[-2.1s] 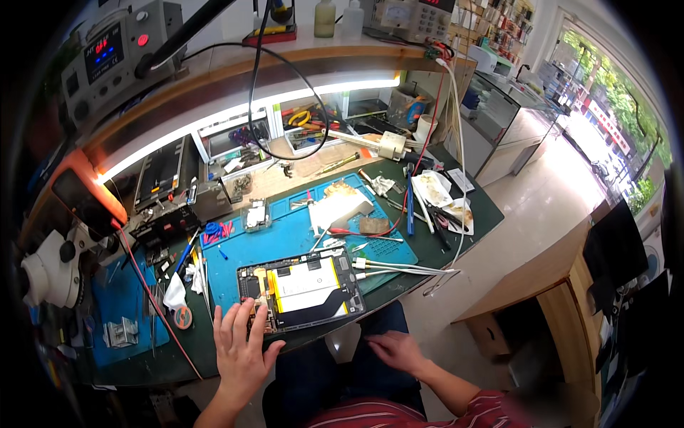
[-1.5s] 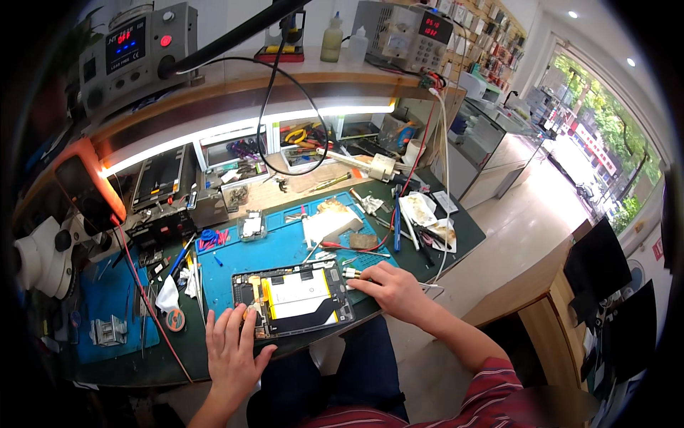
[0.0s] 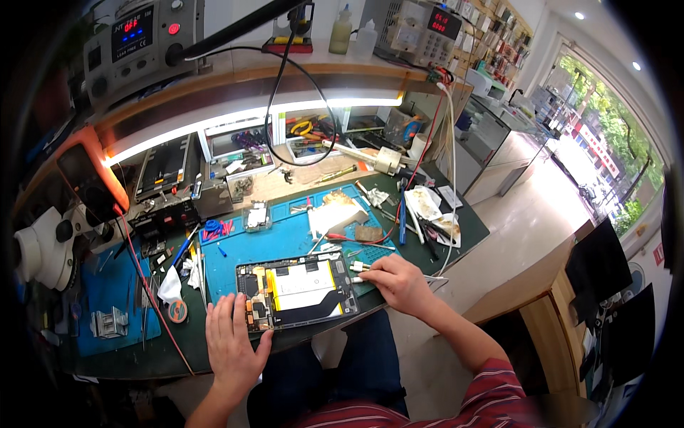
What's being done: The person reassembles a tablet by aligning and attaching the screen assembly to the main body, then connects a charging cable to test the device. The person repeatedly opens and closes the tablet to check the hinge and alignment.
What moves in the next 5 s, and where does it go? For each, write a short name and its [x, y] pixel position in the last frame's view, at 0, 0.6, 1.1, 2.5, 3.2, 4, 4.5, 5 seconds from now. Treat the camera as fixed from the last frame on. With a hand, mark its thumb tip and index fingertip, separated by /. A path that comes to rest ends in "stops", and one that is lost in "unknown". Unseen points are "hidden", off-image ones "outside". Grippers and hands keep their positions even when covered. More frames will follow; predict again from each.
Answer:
open tablet body with exposed battery: [296, 292] [297, 291] [297, 291] [289, 292] [275, 298] stops
black tablet screen assembly: [165, 168] [165, 168] [165, 168] [165, 168] [165, 168] [165, 168] [172, 170] [186, 174]
white multi-head charging cable: [395, 275] [398, 273] [394, 274] [399, 260] [403, 204] [391, 213] stops
left hand: [264, 333]/[240, 297] [271, 333]/[236, 297] [272, 333]/[233, 297] [277, 331]/[240, 295] [276, 332]/[241, 299] [151, 344]/[129, 333] stops
right hand: [377, 281]/[367, 276] [379, 282]/[369, 272] [376, 300]/[371, 292] [395, 264]/[383, 256] [407, 202]/[405, 194] [235, 200]/[234, 192] [184, 159]/[196, 160] [210, 166]/[207, 171]

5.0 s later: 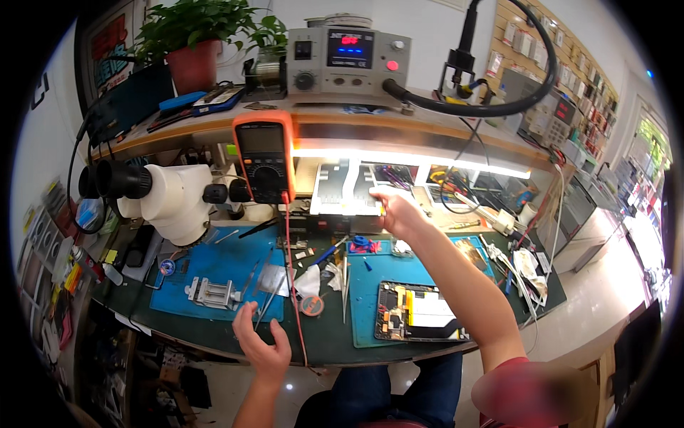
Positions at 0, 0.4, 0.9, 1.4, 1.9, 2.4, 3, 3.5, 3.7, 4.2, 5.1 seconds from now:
black tablet screen assembly: [347, 188] [435, 298] [515, 333] [486, 288] [454, 288] [450, 289] stops
left hand: [269, 324]/[248, 305] [369, 346]/[366, 318] [456, 356]/[469, 343] [407, 376]/[422, 365] [399, 350]/[398, 328] [414, 358]/[405, 331] [416, 357]/[406, 330] [416, 354]/[406, 330] stops
right hand: [372, 189]/[366, 192] [452, 330]/[447, 322] [550, 377]/[504, 288] [463, 361]/[486, 258] [443, 353]/[456, 265] [444, 352]/[448, 268] [445, 349]/[448, 267] stops

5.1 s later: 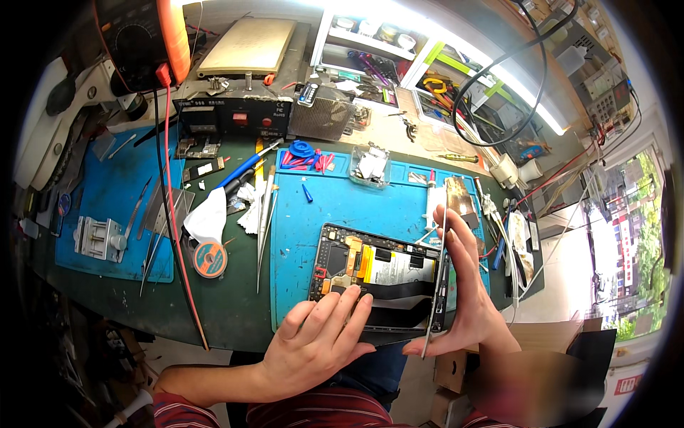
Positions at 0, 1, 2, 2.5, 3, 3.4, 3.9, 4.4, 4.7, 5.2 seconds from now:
open tablet body with exposed battery: [377, 280] [379, 281] [382, 281] [356, 298] stops
black tablet screen assembly: [437, 278] [440, 278] [432, 269] [405, 266] [375, 277] [375, 278] [383, 279] [377, 277] [378, 277] [376, 268]
left hand: [361, 342]/[359, 301] [360, 333]/[361, 285] [357, 331]/[361, 282] [331, 329]/[318, 283] [296, 296]/[269, 235] [314, 317]/[288, 248] [300, 298]/[271, 240] [290, 299]/[273, 245] [293, 293]/[280, 248] [323, 221]/[319, 210]
right hand: [407, 345]/[441, 231] [408, 345]/[442, 231] [404, 347]/[447, 229] [395, 342]/[424, 230] [369, 332]/[360, 249] [365, 333]/[357, 250] [503, 263]/[505, 249] [369, 325]/[374, 237] [373, 326]/[362, 237] [402, 237]/[400, 226]

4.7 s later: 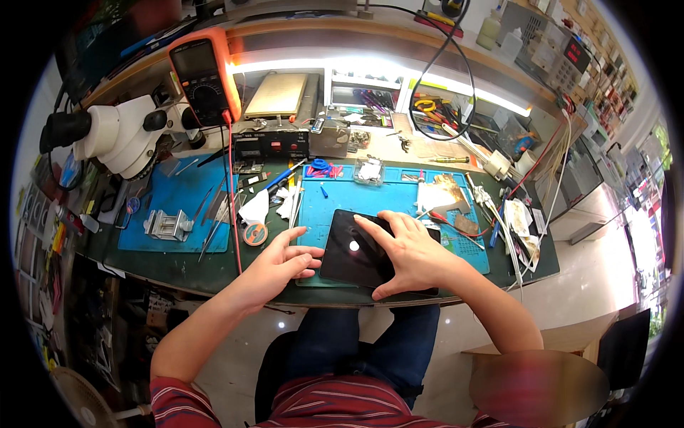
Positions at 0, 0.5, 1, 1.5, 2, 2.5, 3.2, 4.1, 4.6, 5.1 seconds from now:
black tablet screen assembly: [379, 251] [383, 251] [384, 251] [392, 239] [415, 226] [441, 210] [427, 223] [397, 228] [385, 236] [390, 236]
left hand: [310, 253]/[305, 231] [337, 213]/[335, 207] [346, 209]/[329, 212] [356, 169]/[353, 179] [352, 219]/[356, 210] [357, 222]/[367, 206] [350, 221]/[362, 205] [277, 178]/[277, 173] [259, 197]/[255, 188] [274, 190]/[273, 181]
right hand: [379, 294]/[362, 218] [400, 223]/[400, 216] [380, 229]/[386, 209] [388, 196]/[386, 207] [400, 176]/[392, 192] [412, 179]/[402, 183] [403, 173]/[394, 186] [394, 175]/[389, 196] [382, 184]/[376, 190] [387, 185]/[379, 192]

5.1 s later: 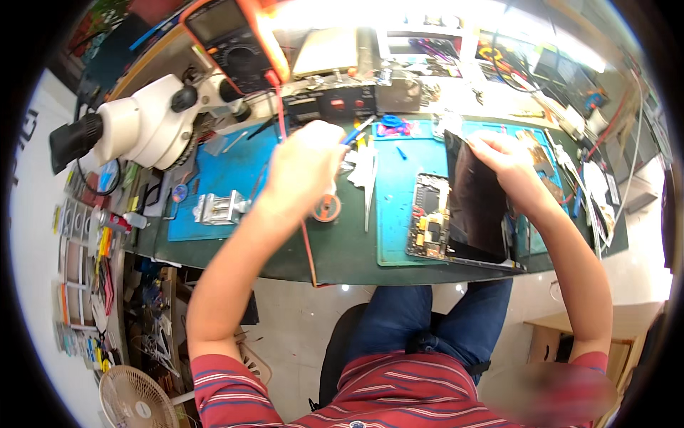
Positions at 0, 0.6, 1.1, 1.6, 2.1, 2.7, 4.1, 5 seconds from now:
black tablet screen assembly: [478, 201] [458, 218] [462, 219] [463, 211] [468, 209] [470, 207] [495, 187] [490, 191]
small printed plastic card: hidden hidden hidden hidden [328, 173] [334, 166] [435, 196] [446, 192]
left hand: [343, 154]/[341, 145] [401, 142]/[402, 148] [297, 110]/[306, 110] [281, 164]/[277, 153] [337, 170]/[333, 159] [342, 172]/[345, 152] [434, 179]/[434, 172] [442, 174]/[437, 169]
right hand: [474, 143]/[463, 151] [442, 157]/[442, 167] [454, 157]/[456, 169] [456, 153]/[463, 167] [461, 149]/[468, 167] [462, 148]/[470, 166] [477, 140]/[470, 146] [472, 138]/[467, 142]

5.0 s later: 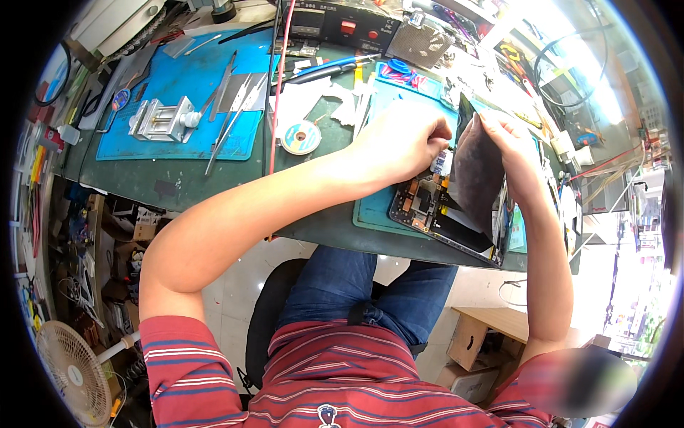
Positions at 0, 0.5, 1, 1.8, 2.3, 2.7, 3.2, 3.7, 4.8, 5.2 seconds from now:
black tablet screen assembly: [478, 177] [454, 184] [449, 193] [457, 200] stops
white multi-head charging cable: [558, 198] [558, 198] [558, 198] [558, 198] [558, 198] [557, 201] [535, 246] [523, 248] [524, 249] [529, 252]
left hand: [444, 142]/[438, 134] [454, 132]/[433, 119] [440, 145]/[420, 123] [383, 134]/[385, 113] [316, 98]/[321, 69] [326, 104]/[330, 75] [342, 117]/[347, 82] [362, 139]/[354, 99] [355, 137]/[349, 101] [358, 143]/[351, 105]
right hand: [482, 118]/[470, 120] [461, 123]/[460, 126] [455, 248]/[468, 156] [549, 236]/[565, 210] [558, 249]/[568, 243] [551, 201]/[553, 201] [527, 239]/[526, 236] [511, 233]/[512, 231] [516, 229]/[520, 222] [520, 237]/[529, 222]

